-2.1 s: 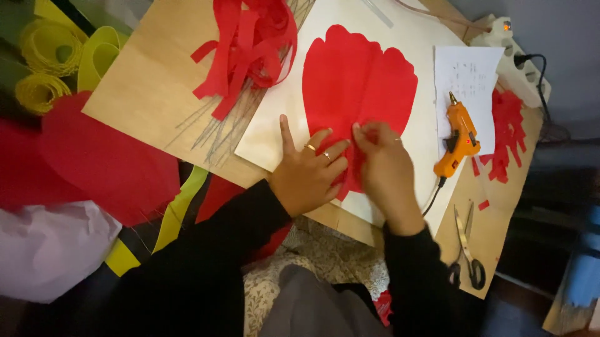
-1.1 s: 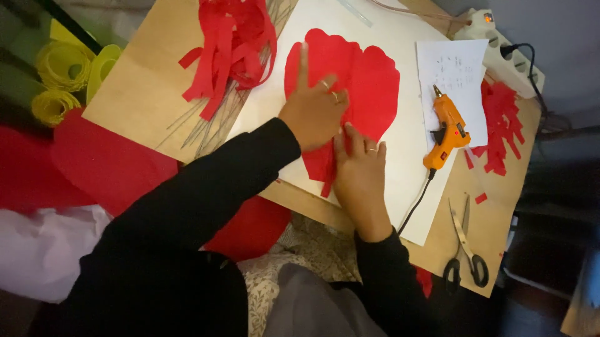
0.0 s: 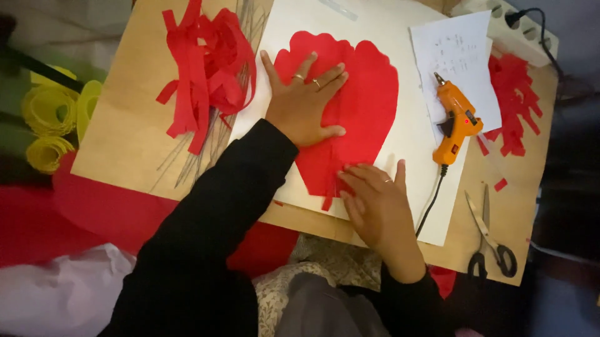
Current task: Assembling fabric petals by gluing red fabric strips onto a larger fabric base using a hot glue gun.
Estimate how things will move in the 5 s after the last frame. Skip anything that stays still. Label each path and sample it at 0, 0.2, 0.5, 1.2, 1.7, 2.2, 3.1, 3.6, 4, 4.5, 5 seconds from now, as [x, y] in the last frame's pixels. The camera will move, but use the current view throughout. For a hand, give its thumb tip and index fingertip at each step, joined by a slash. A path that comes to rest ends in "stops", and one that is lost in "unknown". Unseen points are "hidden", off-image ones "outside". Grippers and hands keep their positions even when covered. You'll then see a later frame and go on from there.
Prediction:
orange hot glue gun: [459, 119] [459, 119] [459, 119] [459, 119] [456, 123] [461, 127] [466, 161] [389, 199] [380, 197] stops
narrow red fabric strip: [337, 126] [334, 125] [336, 120] [340, 89] [338, 86] [336, 86] [329, 89] [332, 94] stops
left hand: [343, 132]/[344, 73] [346, 128]/[342, 90] [337, 129]/[336, 106] [344, 142]/[331, 130] [336, 118]/[331, 117] [334, 116]/[330, 114] [329, 121]/[324, 116] [333, 123]/[326, 119] stops
right hand: [345, 199]/[341, 176] [333, 204]/[323, 177] [326, 191]/[328, 174] [368, 98]/[361, 79] [458, 142]/[451, 159] [462, 150]/[456, 152] [448, 201]/[446, 159] [372, 219]/[372, 193] [365, 215]/[371, 190] [363, 212]/[361, 198] [364, 212]/[361, 202]

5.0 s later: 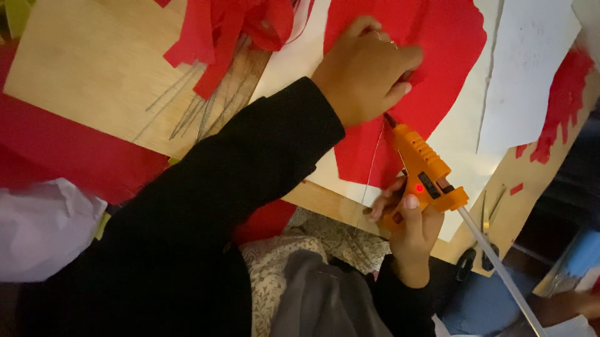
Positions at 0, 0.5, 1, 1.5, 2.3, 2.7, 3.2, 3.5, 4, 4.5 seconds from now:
orange hot glue gun: [423, 175] [422, 176] [424, 178] [428, 181] [426, 186] [424, 187] [423, 190] [427, 191] [426, 188] [423, 186]
narrow red fabric strip: [415, 36] [413, 37] [414, 36] [414, 36] [416, 35] [416, 34] [416, 34] [417, 31] [405, 48] [405, 48]
left hand: [404, 77]/[400, 71] [401, 78]/[398, 72] [402, 80]/[398, 73] [400, 77]/[396, 74] [403, 76]/[399, 72] [403, 77]/[399, 72] [402, 75]/[398, 73] [400, 74]/[405, 59] [394, 93]/[392, 98] [371, 179]/[357, 129]
right hand: [410, 197]/[402, 181] [409, 195]/[397, 184] [409, 199]/[396, 187] [413, 204]/[402, 190] [411, 210]/[403, 195] [410, 209]/[399, 197] [410, 211]/[397, 200] [414, 215]/[402, 202] [414, 209]/[403, 194] [415, 209]/[405, 184]

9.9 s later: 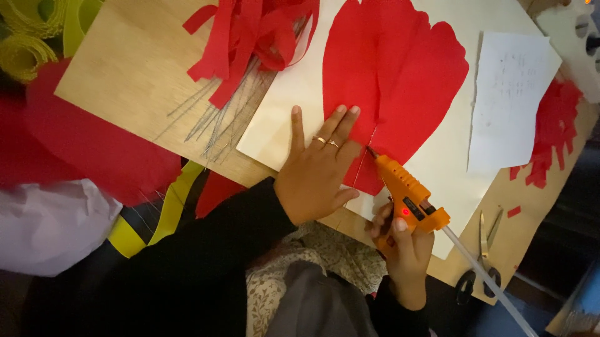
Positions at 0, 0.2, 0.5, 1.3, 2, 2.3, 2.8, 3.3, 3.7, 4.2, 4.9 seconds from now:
left hand: [358, 194]/[353, 146] [357, 193]/[353, 145] [358, 193]/[355, 143] [357, 193]/[352, 148] [356, 192]/[351, 147] [354, 192]/[351, 144] [354, 191]/[354, 130] stops

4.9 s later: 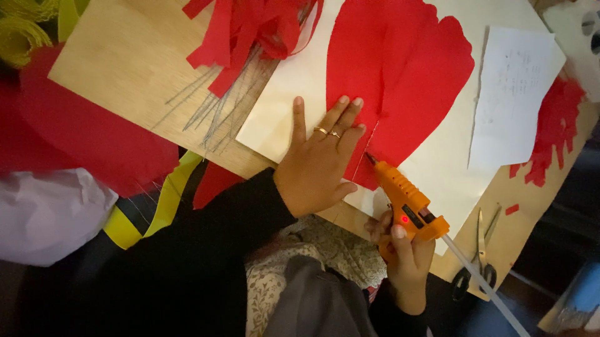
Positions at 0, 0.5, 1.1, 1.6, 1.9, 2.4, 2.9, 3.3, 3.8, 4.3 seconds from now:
orange hot glue gun: [406, 205] [405, 206] [402, 207] [402, 209] [402, 211] [404, 211] [403, 214] stops
right hand: [397, 227]/[398, 201] [397, 227]/[393, 203] [394, 230]/[393, 211] [393, 231]/[392, 213] [393, 232]/[390, 213] [395, 233]/[390, 222] [395, 237]/[395, 217] [391, 236]/[387, 226] [391, 237]/[389, 223] [391, 238]/[389, 220]

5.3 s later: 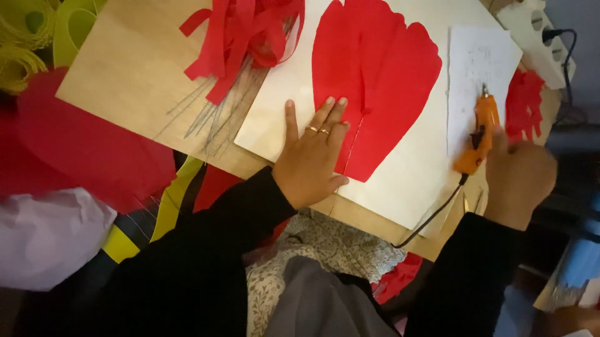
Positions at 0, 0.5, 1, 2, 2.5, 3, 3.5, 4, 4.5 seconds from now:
narrow red fabric strip: [368, 67] [366, 84] [361, 125] [363, 109] [361, 111] [362, 112] [362, 110] [363, 107] [363, 103]
left hand: [346, 179]/[342, 124] [339, 180]/[341, 124] [339, 179]/[341, 122] [332, 175]/[352, 125] [332, 176]/[350, 134] [332, 176]/[351, 120] [331, 176]/[344, 117] [332, 176]/[344, 116] [334, 168]/[345, 111]
right hand: [499, 132]/[515, 162] [362, 110]/[368, 101] [354, 142]/[359, 139] [344, 171]/[343, 163] [376, 171]/[356, 148] [359, 153]/[347, 142] [370, 132]/[351, 120] [370, 139]/[352, 118] [360, 175]/[383, 101]

